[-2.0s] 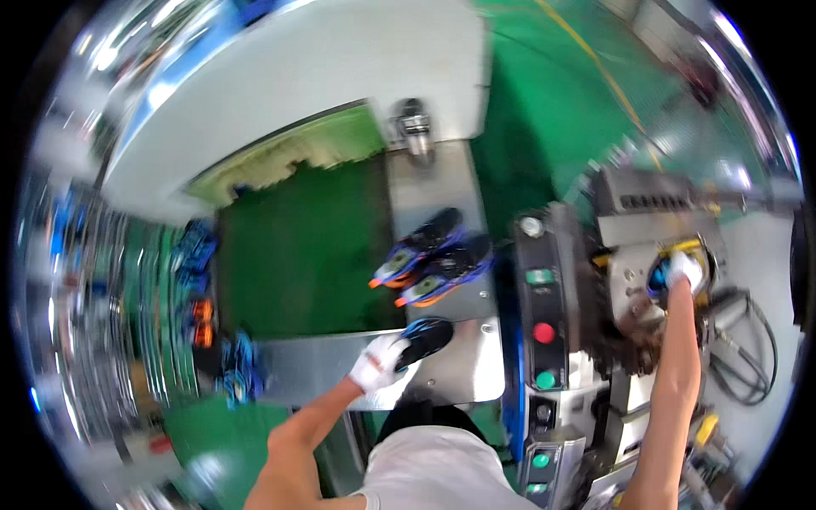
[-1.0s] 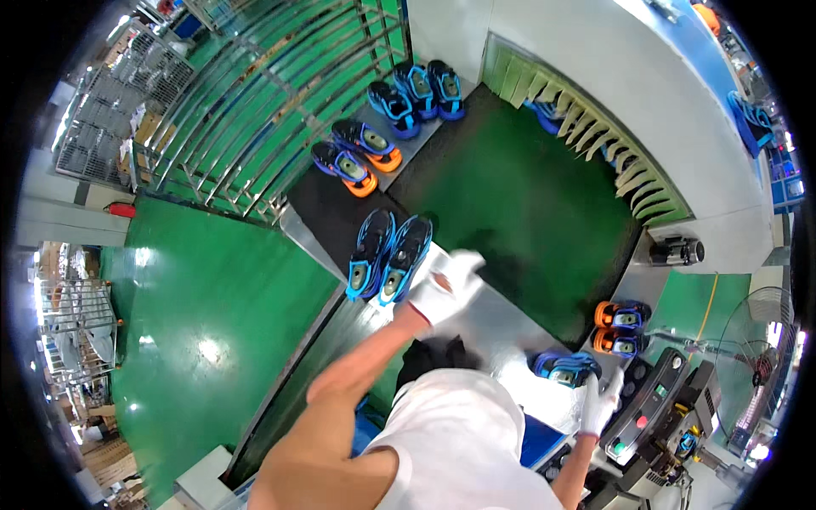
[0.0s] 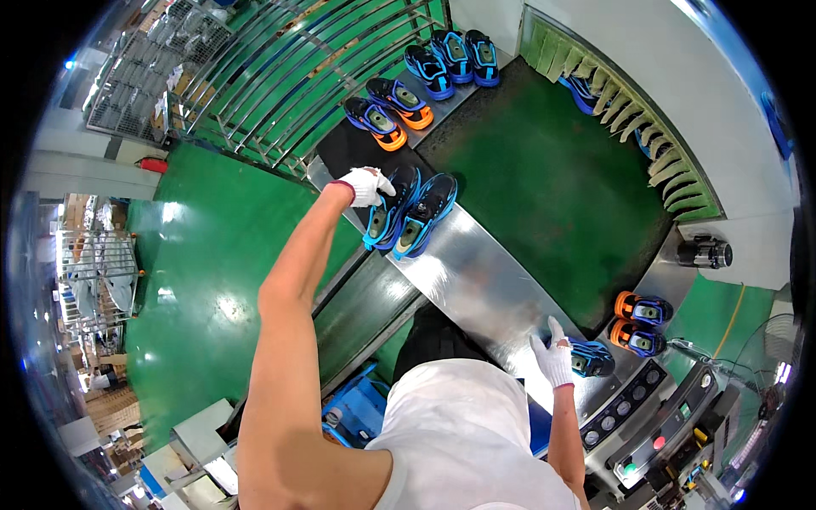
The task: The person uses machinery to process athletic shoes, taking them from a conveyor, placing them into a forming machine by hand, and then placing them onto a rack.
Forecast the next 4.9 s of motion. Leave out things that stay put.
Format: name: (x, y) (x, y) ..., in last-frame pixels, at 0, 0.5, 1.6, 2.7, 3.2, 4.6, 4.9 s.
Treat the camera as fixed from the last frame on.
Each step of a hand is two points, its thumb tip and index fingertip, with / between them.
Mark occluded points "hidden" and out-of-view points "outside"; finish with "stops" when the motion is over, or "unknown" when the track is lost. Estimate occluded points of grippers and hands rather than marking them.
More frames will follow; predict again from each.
pair of black and blue sneakers: (409, 212) (424, 198) (415, 203) (207, 69) stops
left hand: (376, 202)/(392, 193) (439, 235)/(409, 207) (405, 229)/(399, 228) (254, 53)/(244, 43) (377, 125)/(370, 114) (640, 325)/(644, 305) (634, 346)/(638, 323)
right hand: (533, 338)/(552, 319) (531, 328)/(551, 314) (515, 299)/(534, 281) (551, 336)/(567, 326) (540, 379)/(558, 371) (620, 330)/(628, 348) (623, 352)/(625, 349)

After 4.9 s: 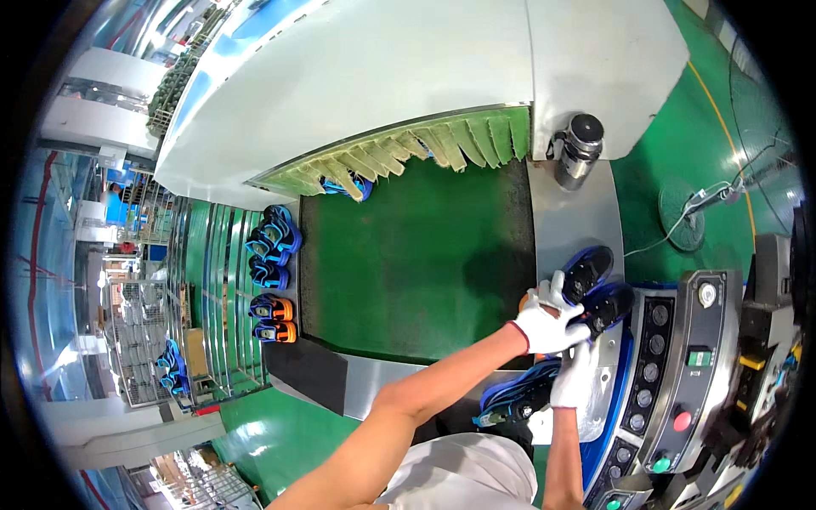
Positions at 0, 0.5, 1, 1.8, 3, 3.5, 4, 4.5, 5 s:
black and blue sneaker: (520, 395) (520, 395) (520, 395) (520, 395) (520, 395) (520, 395) (520, 395) (520, 395) (536, 375)
pair of black, purple and orange sneakers: (589, 296) (589, 294) (578, 294) (302, 339) (167, 319) (167, 319) (167, 319) (167, 319) hidden
black and blue sneaker: (268, 273) (268, 273) (268, 273) (268, 273) (268, 273) (265, 282) (351, 375) (505, 468) outside
left hand: (580, 337)/(575, 303) (599, 336)/(582, 285) (579, 339)/(572, 281) (309, 361)/(303, 341) (233, 283)/(223, 272) (247, 273)/(251, 269) (329, 326)/(337, 329) (508, 409)/(516, 391) (518, 399)/(522, 362)
right hand: (584, 342)/(594, 329) (607, 328)/(594, 320) (607, 324)/(581, 309) (497, 363)/(491, 348) (481, 370)/(494, 363) (458, 412)/(477, 394) (348, 421)/(366, 366) (501, 496)/(519, 483) outside

